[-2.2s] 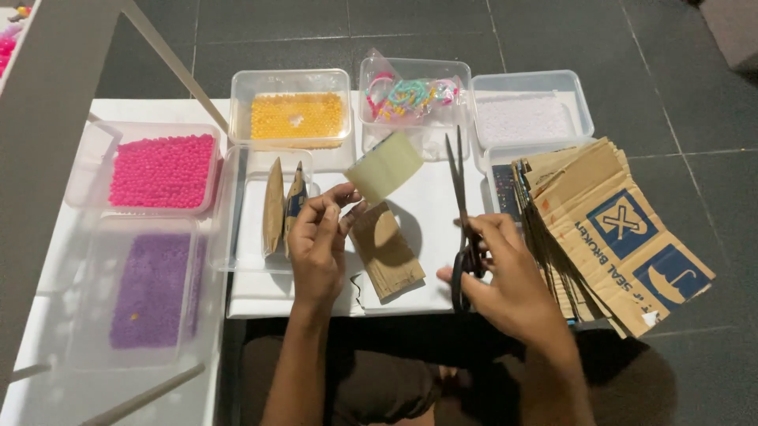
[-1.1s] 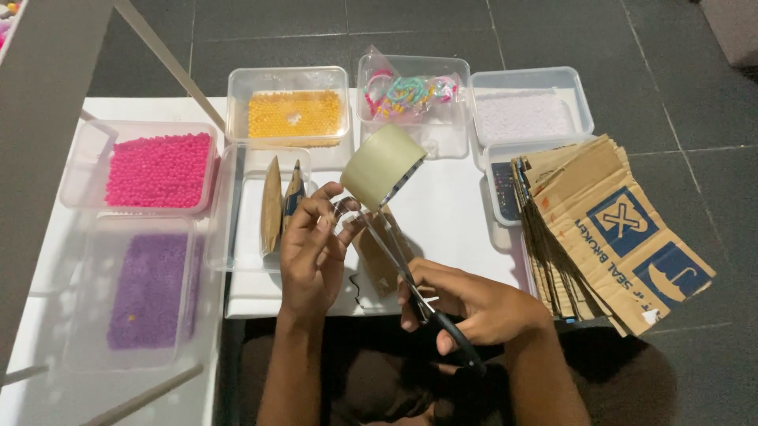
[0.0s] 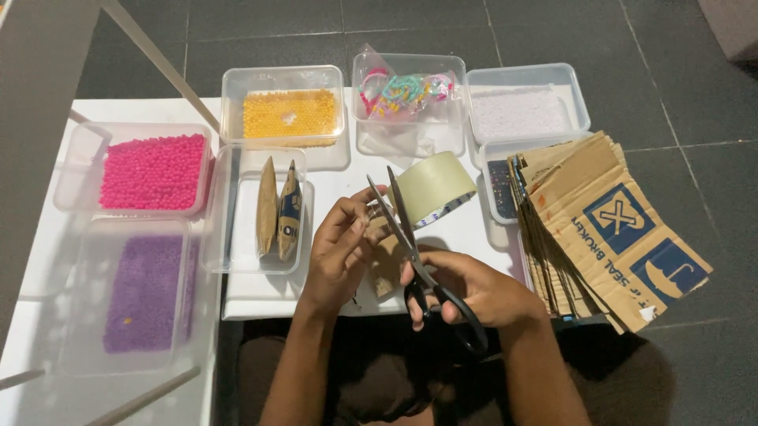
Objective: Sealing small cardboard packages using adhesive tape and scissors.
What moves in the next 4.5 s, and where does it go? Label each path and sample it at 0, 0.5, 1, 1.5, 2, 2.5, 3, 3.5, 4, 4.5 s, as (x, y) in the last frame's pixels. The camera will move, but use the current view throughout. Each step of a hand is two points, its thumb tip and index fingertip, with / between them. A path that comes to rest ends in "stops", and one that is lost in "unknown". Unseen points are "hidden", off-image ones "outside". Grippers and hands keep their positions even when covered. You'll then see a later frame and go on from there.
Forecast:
black-handled scissors: (417, 260) (421, 255) (420, 248) (420, 247) (421, 247) (425, 244) (426, 247) (432, 242) stops
left hand: (358, 223)/(359, 228) (362, 216)/(363, 220) (367, 206)/(369, 212) (372, 204)/(374, 210) (371, 204)/(373, 211) (368, 203)/(373, 210) (371, 206)/(372, 214) (379, 207)/(377, 215) (371, 204)/(371, 211) (409, 223)/(409, 227)
right hand: (447, 314)/(401, 277) (449, 298)/(402, 270) (446, 277)/(408, 267) (442, 278)/(407, 271) (448, 272)/(409, 266) (441, 274)/(418, 264) (408, 275)/(417, 250) (429, 279)/(452, 251) (448, 273)/(455, 242) (433, 244)/(422, 224)

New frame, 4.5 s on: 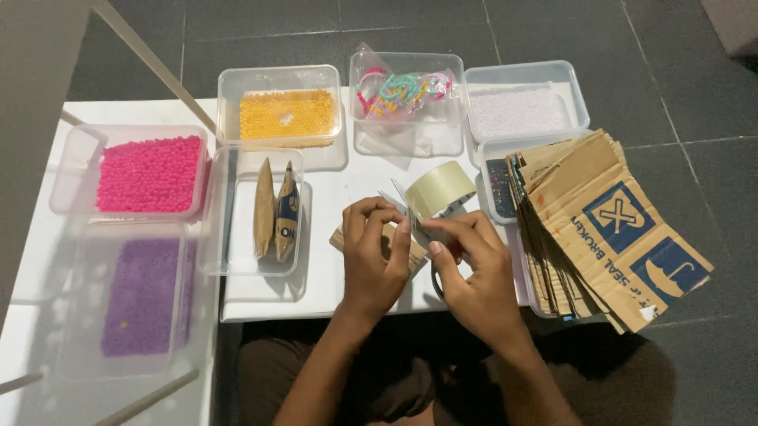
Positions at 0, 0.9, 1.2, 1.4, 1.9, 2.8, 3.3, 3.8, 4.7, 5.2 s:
small plain cardboard packet: (383, 248) (383, 248) (383, 248) (387, 248) (389, 247) (385, 237) (386, 246) (390, 255) (393, 267) (390, 267)
left hand: (406, 223)/(407, 227) (413, 228)/(417, 222) (394, 226)/(400, 203) (371, 224)/(352, 207) (389, 243)/(355, 199) (412, 249)/(401, 227) (407, 258)/(407, 231) (403, 272)/(407, 243) (409, 283)/(413, 218) (411, 282)/(411, 217)
right hand: (430, 244)/(419, 224) (419, 243)/(415, 221) (418, 238)/(428, 211) (429, 234)/(447, 209) (415, 243)/(441, 197) (466, 276)/(464, 240) (447, 260)/(466, 238) (443, 259)/(458, 250) (429, 275)/(440, 268) (428, 274)/(433, 272)

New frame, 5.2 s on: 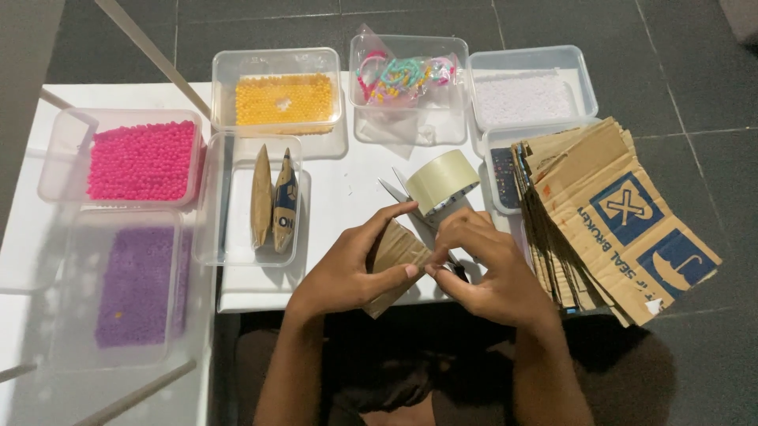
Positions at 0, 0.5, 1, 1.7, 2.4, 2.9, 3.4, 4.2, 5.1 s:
left hand: (414, 275)/(414, 208) (417, 271)/(415, 206) (414, 263)/(413, 205) (415, 255)/(415, 209) (414, 255)/(403, 240) (418, 269)/(415, 228) (414, 271)/(417, 244) (412, 260)/(427, 235) (393, 239)/(396, 234)
right hand: (430, 267)/(436, 265) (430, 268)/(435, 269) (434, 259)/(442, 253) (420, 261)/(425, 239) (424, 252)/(429, 253) (433, 258)/(434, 269) (418, 257)/(420, 252) (423, 246)/(433, 223) (469, 214)/(444, 206)

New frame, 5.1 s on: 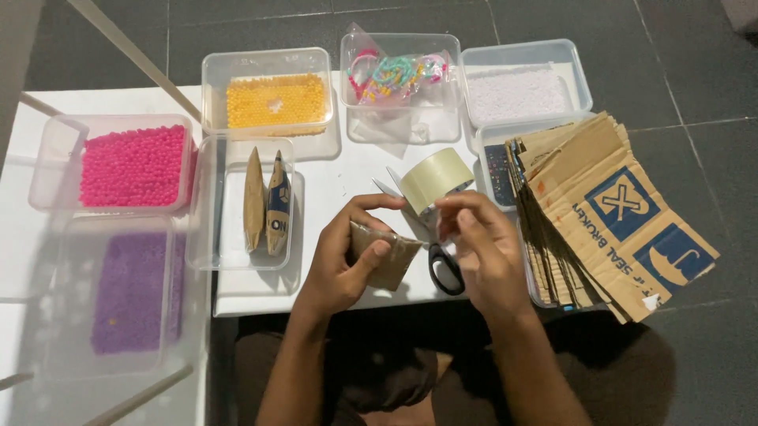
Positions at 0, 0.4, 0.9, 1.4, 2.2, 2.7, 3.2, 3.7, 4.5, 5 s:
small plain cardboard packet: (385, 253) (383, 249) (378, 249) (383, 239) (390, 254) (388, 254) (395, 245) (396, 239) (401, 241) (398, 230)
left hand: (386, 240)/(389, 235) (385, 232)/(380, 227) (378, 224)/(374, 223) (391, 232)/(374, 219) (390, 227)/(387, 226) (372, 223)/(385, 226) (373, 209)/(386, 221) (376, 199)/(384, 220) (381, 199)/(386, 220) (378, 193)/(382, 212)
right hand: (463, 213)/(438, 206) (447, 232)/(408, 220) (447, 223)/(399, 212) (383, 261)/(423, 200) (417, 230)/(410, 215) (417, 236)/(405, 216) (410, 214)/(409, 214) (414, 205)/(411, 208) (420, 206)/(419, 224) (416, 197)/(414, 214)

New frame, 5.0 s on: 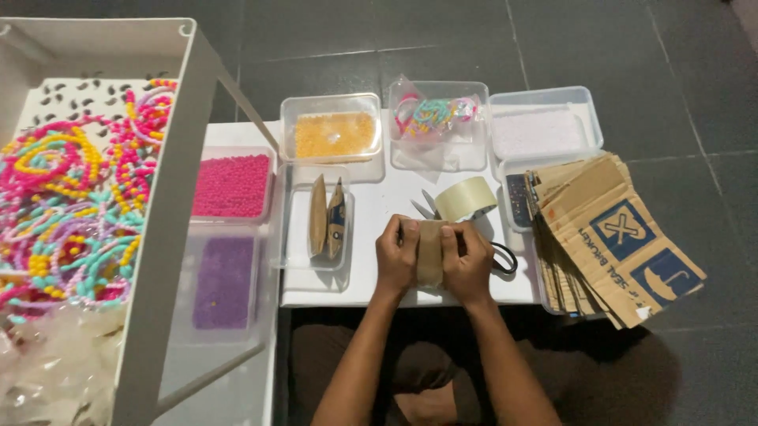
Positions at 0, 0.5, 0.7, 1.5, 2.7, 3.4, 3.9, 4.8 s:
small plain cardboard packet: (430, 251) (425, 252) (425, 251) (436, 262) (427, 263) (423, 242) (432, 221) (414, 235)
left hand: (416, 222)/(417, 236) (407, 220)/(411, 236) (410, 222)/(411, 239) (419, 234)/(416, 246) (402, 232)/(409, 251) (401, 226)/(414, 219) (408, 233)/(417, 204) (404, 239)/(418, 190)
right hand: (445, 226)/(442, 238) (441, 233)/(441, 243) (442, 236)/(443, 247) (449, 246)/(454, 260) (451, 250)/(446, 262) (450, 242)/(446, 233) (453, 244)/(470, 219) (409, 288)/(404, 261)

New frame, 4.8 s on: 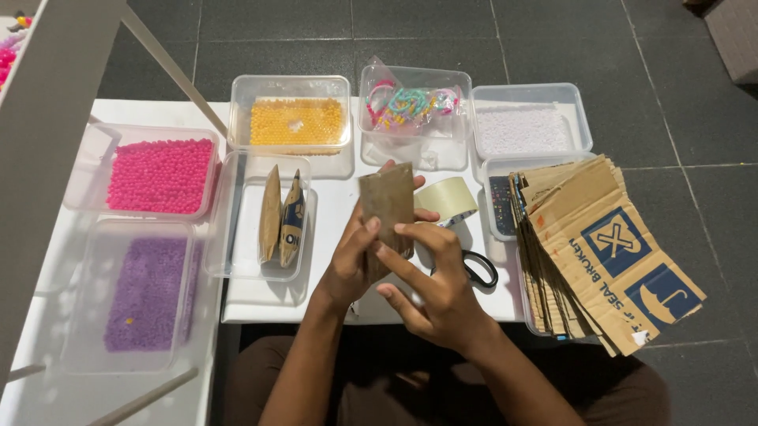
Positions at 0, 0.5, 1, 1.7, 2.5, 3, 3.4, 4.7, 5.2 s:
roll of clear packing tape: (447, 201) (447, 201) (447, 201) (439, 204) (464, 216) (440, 222) (437, 224) stops
small plain cardboard packet: (387, 217) (365, 204) (387, 203) (373, 240) (388, 223) (387, 213) stops
left hand: (375, 220)/(395, 163) (329, 193)/(364, 156) (370, 213)/(357, 168) (357, 200)/(346, 165) (384, 211)/(372, 185) (420, 235)/(413, 203) (421, 228)/(409, 205) (407, 222)/(404, 215) (399, 213)/(399, 218)
right hand: (379, 282)/(374, 248) (402, 261)/(409, 247) (417, 252)/(413, 262) (448, 233)/(447, 189) (444, 227)/(477, 208) (424, 235)/(456, 214) (420, 237)/(449, 218) (423, 239)/(447, 222) (412, 239)/(442, 216)

